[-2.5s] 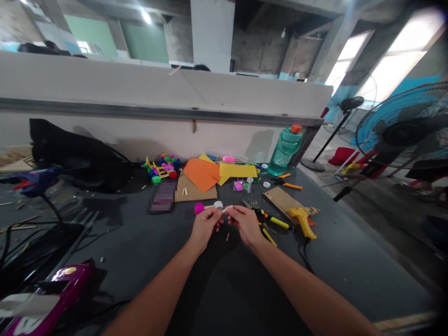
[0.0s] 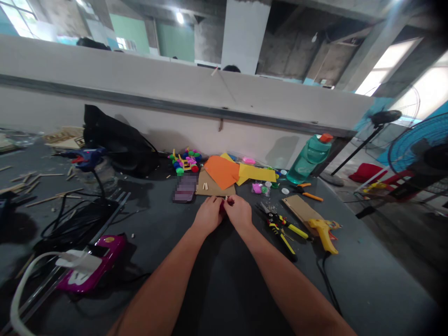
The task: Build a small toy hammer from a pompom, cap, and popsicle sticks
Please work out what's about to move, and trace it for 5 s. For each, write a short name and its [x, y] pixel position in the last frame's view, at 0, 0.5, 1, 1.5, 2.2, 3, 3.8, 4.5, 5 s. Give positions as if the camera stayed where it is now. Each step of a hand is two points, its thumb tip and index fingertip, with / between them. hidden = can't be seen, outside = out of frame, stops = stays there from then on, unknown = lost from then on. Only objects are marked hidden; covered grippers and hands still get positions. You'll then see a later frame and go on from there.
short wooden popsicle stick pieces: hidden [229, 196] [229, 197] [226, 198] [247, 212] stops
yellow and black snips: [279, 227] [279, 227] [279, 227] [279, 227] [275, 220] [261, 238] stops
left hand: [222, 211]/[225, 204] [226, 202]/[227, 203] [225, 201]/[227, 205] [226, 202]/[226, 206] [249, 213]/[249, 214] [247, 211]/[247, 221] [251, 212]/[248, 219] [249, 211]/[248, 212] [249, 212]/[247, 212]
right hand: [226, 201]/[227, 205] [227, 197]/[227, 201] [232, 194]/[231, 194] [230, 193]/[231, 193] [276, 234]/[281, 214] [273, 253]/[265, 234] [275, 253]/[267, 230] stops

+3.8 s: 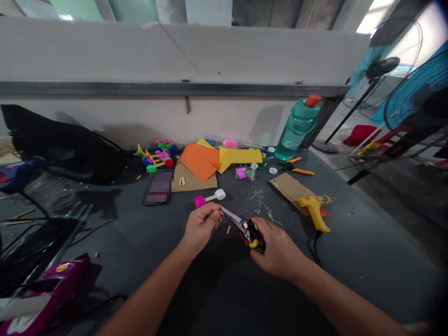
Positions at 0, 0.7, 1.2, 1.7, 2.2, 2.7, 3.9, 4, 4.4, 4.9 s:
right hand: [257, 248]/[248, 224] [256, 244]/[249, 222] [256, 245]/[248, 221] [257, 240]/[250, 219] [254, 239]/[247, 216] [253, 241]/[246, 220] stops

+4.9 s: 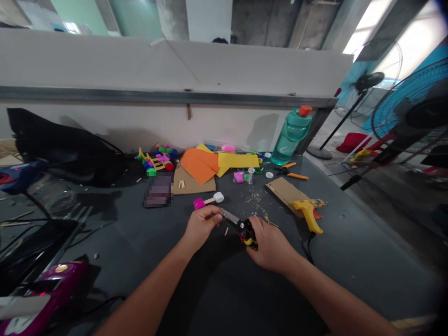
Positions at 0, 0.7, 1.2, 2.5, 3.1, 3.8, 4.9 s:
yellow and black snips: [244, 230] [244, 230] [245, 228] [244, 230] [246, 231] [245, 229] [259, 206]
right hand: [252, 244]/[249, 230] [252, 243]/[248, 230] [250, 243]/[247, 226] [251, 245]/[248, 230] [255, 244]/[252, 233] [251, 245]/[248, 227] [256, 217]/[261, 201]

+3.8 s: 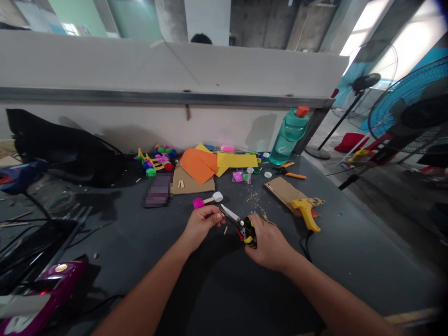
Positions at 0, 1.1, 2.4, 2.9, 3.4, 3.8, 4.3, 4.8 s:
yellow and black snips: [244, 228] [257, 206] [261, 212] stops
left hand: [224, 215]/[223, 219] [227, 214]/[229, 212] [222, 217]/[224, 222] [221, 221]/[223, 223] [217, 219]/[225, 217] [217, 217]/[225, 215] [214, 215]/[227, 211] [214, 214]/[227, 212]
right hand: [250, 243]/[247, 226] [255, 216]/[260, 200] [223, 214]/[222, 214] [222, 218]/[221, 217] [227, 211]/[226, 211] [225, 215]/[224, 216] stops

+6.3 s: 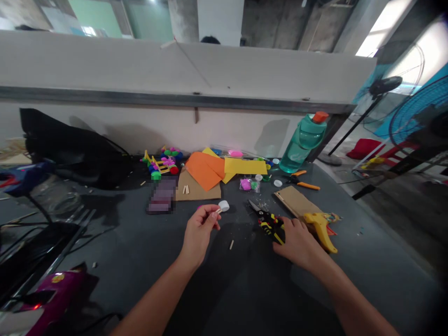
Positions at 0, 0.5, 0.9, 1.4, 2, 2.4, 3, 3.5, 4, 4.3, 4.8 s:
short wooden popsicle stick pieces: [218, 211] [219, 213] [219, 217] [218, 218] [217, 220] [218, 220] [218, 222] [222, 224] [218, 226] stops
yellow and black snips: [270, 223] [248, 239] [248, 239] [247, 241] [245, 246] [246, 246] [247, 250] [247, 247] [246, 246] [245, 247] [249, 242]
left hand: [218, 212]/[219, 210] [220, 214]/[218, 217] [222, 214]/[219, 222] [220, 216]/[219, 224] [219, 219]/[220, 226] [218, 219]/[220, 228] [219, 223]/[221, 230] [222, 218]/[221, 229] [221, 215]/[218, 234] [220, 216]/[215, 236] [221, 215]/[219, 232]
right hand: [277, 241]/[281, 219] [260, 263]/[251, 239] [261, 262]/[252, 238] [260, 265]/[253, 237] [258, 271]/[252, 247] [259, 270]/[255, 248] [257, 274]/[255, 254] [255, 268]/[255, 252] [253, 268]/[253, 250] [253, 268]/[251, 246] [256, 256]/[255, 239]

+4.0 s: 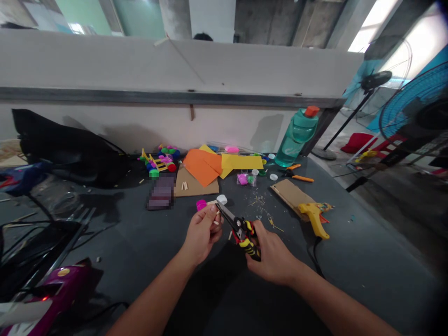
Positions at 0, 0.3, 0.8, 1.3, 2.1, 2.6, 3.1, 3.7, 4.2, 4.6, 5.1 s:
short wooden popsicle stick pieces: [216, 217] [213, 218] [216, 218] [227, 225] [241, 235] [243, 217] [240, 220] [242, 221] [243, 223] [242, 224] [225, 205]
yellow and black snips: [243, 233] [242, 233] [245, 230] [261, 205] [264, 212] stops
right hand: [250, 255]/[250, 238] [250, 255]/[248, 234] [253, 244]/[252, 228] [262, 212]/[261, 197] [242, 234]/[246, 232] [251, 219]/[255, 217] [245, 221]/[244, 217] [248, 221]/[249, 219] [246, 221]/[250, 221] [245, 224]/[249, 224] [299, 210]/[315, 206]

